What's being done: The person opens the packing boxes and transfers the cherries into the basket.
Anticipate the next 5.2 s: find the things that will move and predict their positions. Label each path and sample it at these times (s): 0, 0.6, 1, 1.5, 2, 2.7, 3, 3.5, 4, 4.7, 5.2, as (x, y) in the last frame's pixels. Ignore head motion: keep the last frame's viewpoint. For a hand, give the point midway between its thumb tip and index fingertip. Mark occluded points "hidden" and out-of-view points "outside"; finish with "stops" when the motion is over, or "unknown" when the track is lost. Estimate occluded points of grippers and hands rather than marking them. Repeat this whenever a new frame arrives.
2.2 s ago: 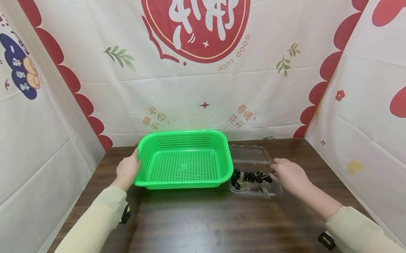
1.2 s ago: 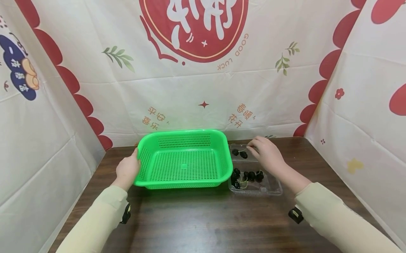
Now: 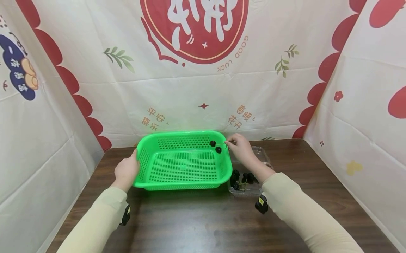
pair of dark cherries: (216, 146) (209, 146) (207, 146) (208, 150) (209, 153) (210, 154) (209, 156) (210, 158) (211, 160) stops
right hand: (231, 143) (224, 143) (222, 143) (221, 145) (220, 148) stops

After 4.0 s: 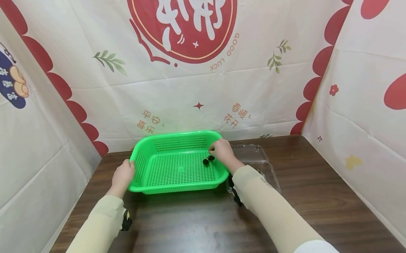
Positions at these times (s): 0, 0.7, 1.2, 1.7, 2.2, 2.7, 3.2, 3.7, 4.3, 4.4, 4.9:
right hand: (215, 151) (216, 151) (216, 150) (213, 148) (216, 146) (218, 148) (228, 150) (239, 159) (257, 166) (260, 167) (267, 171)

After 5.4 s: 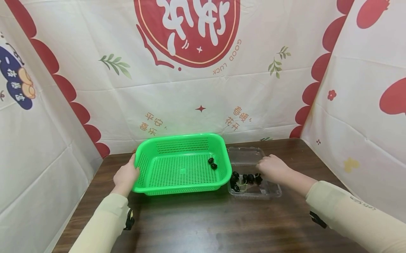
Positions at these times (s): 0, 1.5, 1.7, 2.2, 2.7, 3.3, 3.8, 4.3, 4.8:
pair of dark cherries: (254, 179) (256, 173) (255, 171) (250, 163) (244, 158) (232, 154) (223, 156) (214, 159) (207, 162)
right hand: (270, 174) (269, 167) (269, 165) (266, 157) (260, 152) (247, 148) (238, 149) (227, 153) (221, 155)

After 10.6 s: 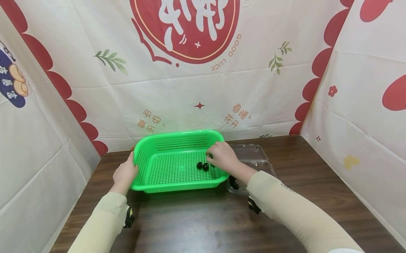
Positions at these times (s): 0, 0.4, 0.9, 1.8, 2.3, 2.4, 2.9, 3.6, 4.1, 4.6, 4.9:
right hand: (214, 157) (216, 158) (223, 156) (238, 161) (244, 168) (244, 170) (247, 177) (247, 181) stops

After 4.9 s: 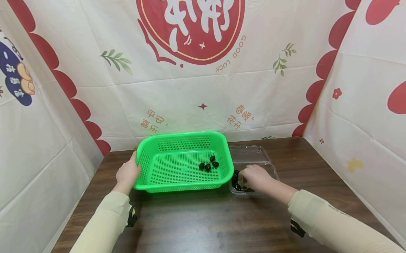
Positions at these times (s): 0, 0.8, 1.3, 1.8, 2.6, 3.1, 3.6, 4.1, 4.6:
pair of dark cherries: (240, 179) (243, 180) (245, 178) (245, 170) (236, 156) (226, 156) (218, 161) (212, 164) (209, 167)
right hand: (250, 182) (251, 175) (253, 171) (252, 163) (245, 150) (236, 152) (229, 157) (226, 162) (225, 165)

